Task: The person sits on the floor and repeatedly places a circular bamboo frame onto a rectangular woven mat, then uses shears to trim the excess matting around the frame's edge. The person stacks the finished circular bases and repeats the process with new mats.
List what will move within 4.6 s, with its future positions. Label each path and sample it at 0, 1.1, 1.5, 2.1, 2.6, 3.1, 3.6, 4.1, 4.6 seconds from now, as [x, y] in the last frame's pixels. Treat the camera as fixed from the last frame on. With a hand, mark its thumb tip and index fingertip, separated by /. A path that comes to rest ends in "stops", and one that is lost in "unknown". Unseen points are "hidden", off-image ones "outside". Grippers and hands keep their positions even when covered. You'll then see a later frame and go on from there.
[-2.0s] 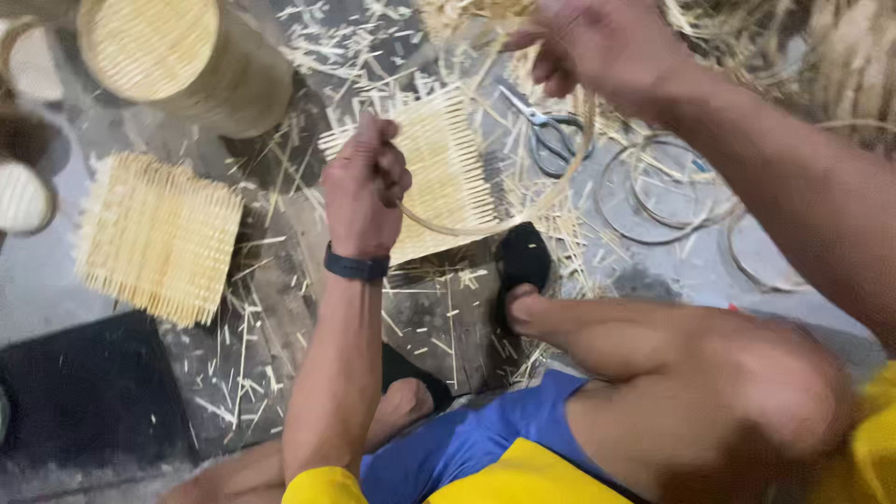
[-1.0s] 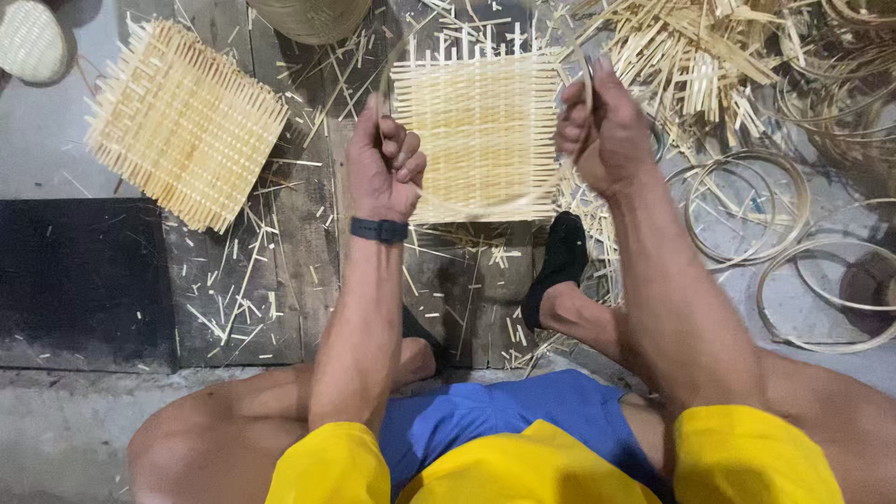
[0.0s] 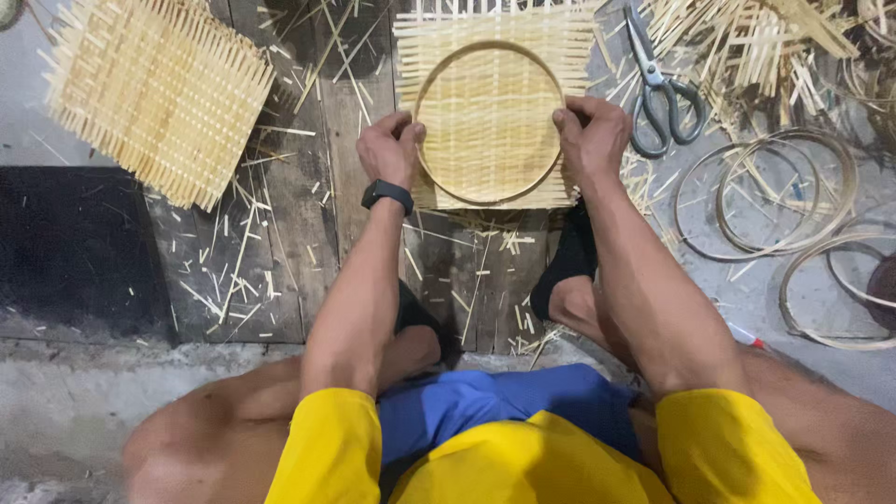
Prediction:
bamboo ring frame: [489, 123] [493, 122] [495, 129] [506, 128] [504, 127] [502, 140] [502, 141] [492, 142] [500, 135]
woven bamboo mat: [493, 112] [493, 112] [493, 112] [511, 109] [511, 106] [502, 140] [502, 148] [492, 144] [500, 135]
left hand: [415, 129]/[405, 117] [422, 133]/[413, 129] [429, 131]/[413, 108] [484, 54]/[483, 50] [480, 50]/[482, 47] [492, 51]/[482, 68] [463, 58]/[444, 43] [428, 95]/[430, 120] [435, 100]/[432, 107]
right hand: [562, 114]/[567, 100] [564, 113]/[571, 104] [543, 134]/[564, 100] [476, 182]/[464, 148] [484, 147]/[480, 108] [534, 49]/[520, 74] [472, 36]/[493, 82] [439, 68]/[476, 68] [560, 32]/[571, 9]

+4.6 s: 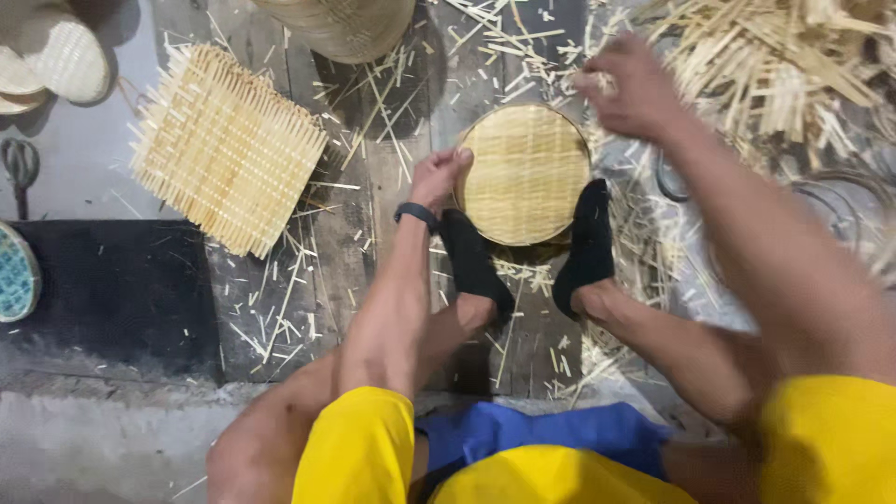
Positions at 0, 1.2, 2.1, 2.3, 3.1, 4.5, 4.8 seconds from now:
bamboo ring frame: [524, 175] [530, 167] [527, 194] [517, 189] [529, 193] [526, 201] [521, 200]
round wooden mold with handle: hidden [517, 172] [535, 197] [524, 189] [541, 195] [539, 205] [534, 202]
large metal shears: [672, 175] [672, 175] [666, 154] [664, 174] [616, 168] [613, 161] [620, 168]
left hand: [465, 145]/[461, 151] [411, 195]/[412, 189] [527, 229]/[524, 168] [551, 211]/[486, 169] [537, 229]/[522, 150] [522, 229]/[514, 161] [517, 228]/[508, 165]
right hand: [577, 85]/[586, 65] [499, 207]/[521, 136] [667, 204]/[689, 180] [660, 223]/[672, 212] [622, 185]/[647, 167] [622, 183]/[649, 165] [616, 192]/[652, 175]

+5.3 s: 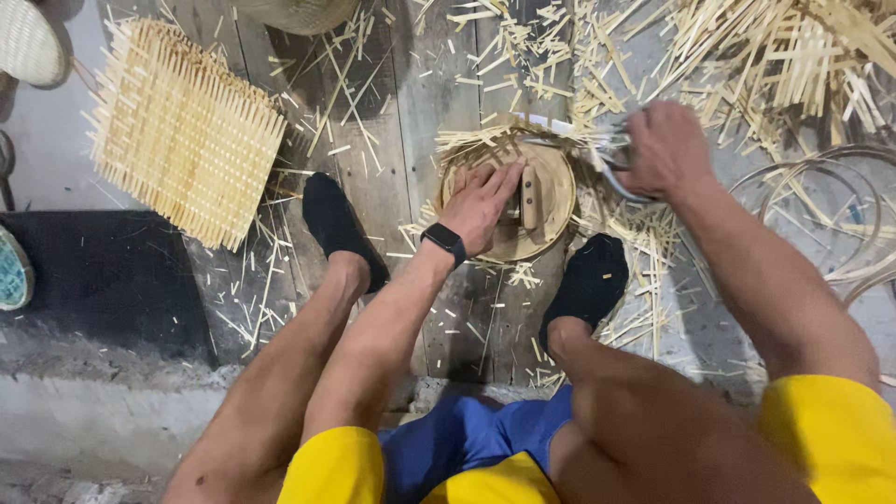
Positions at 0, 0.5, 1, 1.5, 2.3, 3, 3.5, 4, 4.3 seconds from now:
woven bamboo mat: [501, 175] [513, 171] [516, 175] [521, 173] [522, 183] [513, 191] [514, 198] [518, 206] [512, 207]
large metal shears: [595, 141] [584, 135] [571, 136] [581, 133] [595, 138] [573, 140] [726, 102] [720, 92] [720, 92]
left hand: [484, 219]/[518, 157] [532, 225]/[483, 156] [510, 237]/[502, 149] [538, 232]/[516, 148] [507, 238]/[533, 159] [501, 213]/[541, 176] [513, 173]/[512, 125] [524, 151]/[518, 138] [467, 142]/[462, 147]
right hand: [629, 161]/[642, 132] [611, 159]/[637, 125] [609, 138]/[632, 128] [616, 148]/[639, 129] [629, 142]/[649, 130] [608, 159]/[625, 128] [687, 139]/[748, 117] [563, 186]/[573, 182] [574, 203]/[591, 190]

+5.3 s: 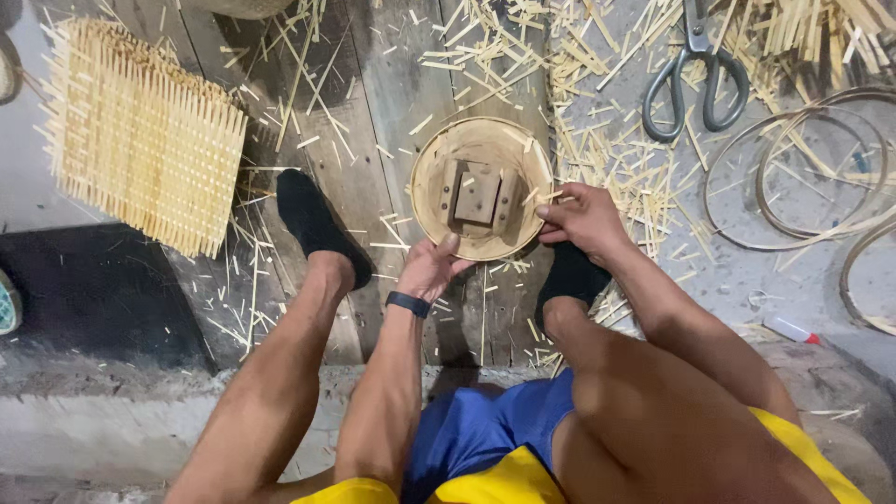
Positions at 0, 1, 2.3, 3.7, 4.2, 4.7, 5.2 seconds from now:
bamboo ring frame: [482, 188] [497, 135] outside outside stops
woven bamboo mat: [482, 188] [494, 130] outside outside stops
round wooden mold with handle: [482, 190] [516, 152] [655, 111] [524, 100] [474, 128] [474, 128] hidden
woven bamboo mat: [146, 137] [146, 137] [146, 137] [146, 137] [148, 133] [73, 117] [476, 140]
left hand: [454, 237]/[465, 226] [446, 172]/[451, 137] [390, 103]/[401, 89] [442, 88]/[447, 83] [247, 150]/[209, 124] [107, 151]/[98, 145] [479, 229]/[482, 208]
right hand: [543, 210]/[545, 200] [495, 196]/[548, 133] [611, 143]/[673, 90] [588, 79]/[549, 58] [552, 168]/[545, 182] [573, 157]/[561, 165] [543, 139]/[548, 119]

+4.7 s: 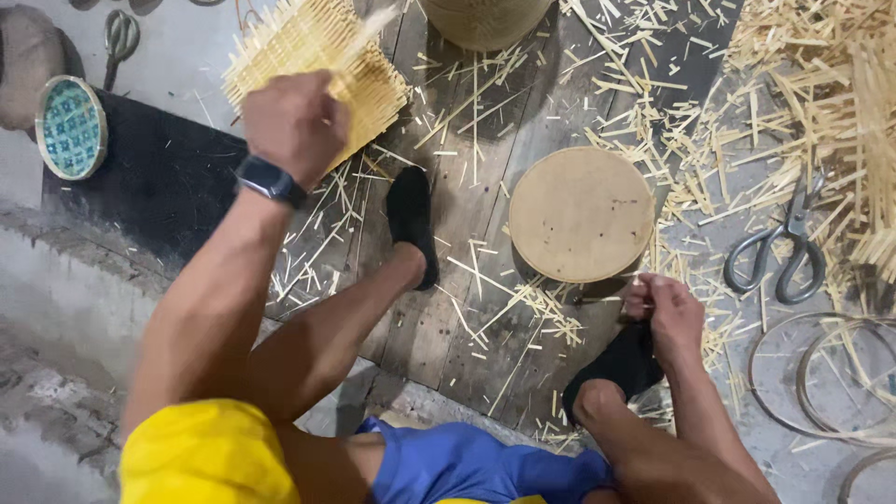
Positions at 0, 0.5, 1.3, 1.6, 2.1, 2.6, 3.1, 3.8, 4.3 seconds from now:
woven bamboo mat: [329, 63] [599, 225] [591, 212] stops
bamboo ring frame: [823, 378] [823, 378] [823, 378] [823, 378] [850, 394] [848, 362] [692, 360] [630, 303] [589, 236]
left hand: [329, 97]/[325, 90] [562, 298]/[576, 282] [462, 205]/[435, 182] [383, 274]/[379, 270] [367, 284]/[360, 284] [372, 269]/[365, 265] [383, 250]/[373, 234] [577, 177]/[603, 237] [525, 148]/[501, 186]
right hand: [658, 275]/[640, 276] [648, 249]/[656, 235] [795, 305]/[816, 304] [771, 413]/[803, 413] [807, 431]/[812, 430] outside [716, 302]/[753, 301] [600, 233]/[637, 209] [744, 210]/[726, 262]

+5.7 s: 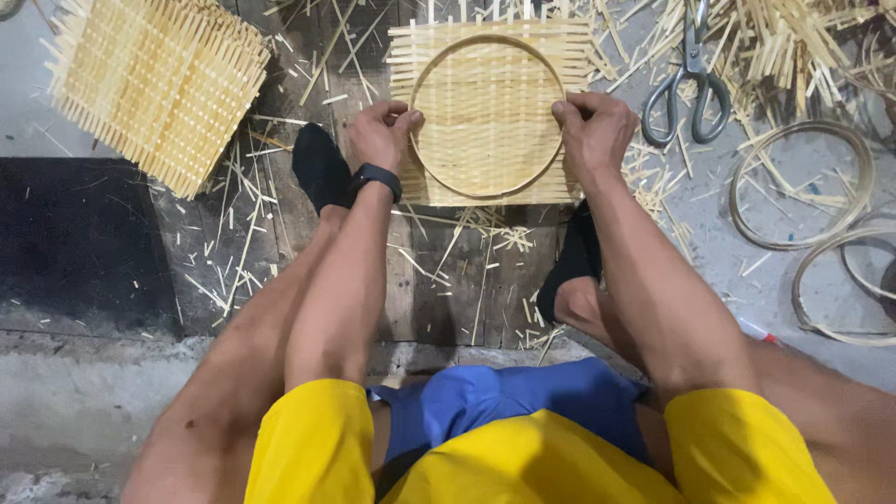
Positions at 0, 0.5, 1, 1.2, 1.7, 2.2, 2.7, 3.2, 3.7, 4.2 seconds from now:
woven bamboo mat: [490, 112] [490, 112] [490, 112] [490, 112] [507, 103] [494, 124] [481, 130] [480, 129] [481, 140] [530, 83]
bamboo ring frame: [487, 116] [489, 115] [489, 117] [488, 125] [496, 128] [495, 124] [481, 131] [480, 129] [481, 134] [529, 86]
left hand: [414, 114]/[404, 107] [419, 116]/[406, 113] [419, 116]/[409, 114] [420, 124]/[412, 122] [482, 47]/[483, 40] [478, 39]/[480, 44] [479, 39]/[470, 61] [467, 30]/[464, 38] [449, 46]/[442, 78] [503, 96]/[465, 85]
right hand: [561, 104]/[570, 96] [562, 106]/[571, 96] [564, 111]/[571, 100] [556, 111]/[567, 97] [455, 206]/[450, 144] [503, 43]/[500, 26] [528, 50]/[530, 78] [539, 27]/[540, 55] [482, 36]/[487, 55] [794, 149]/[804, 153]

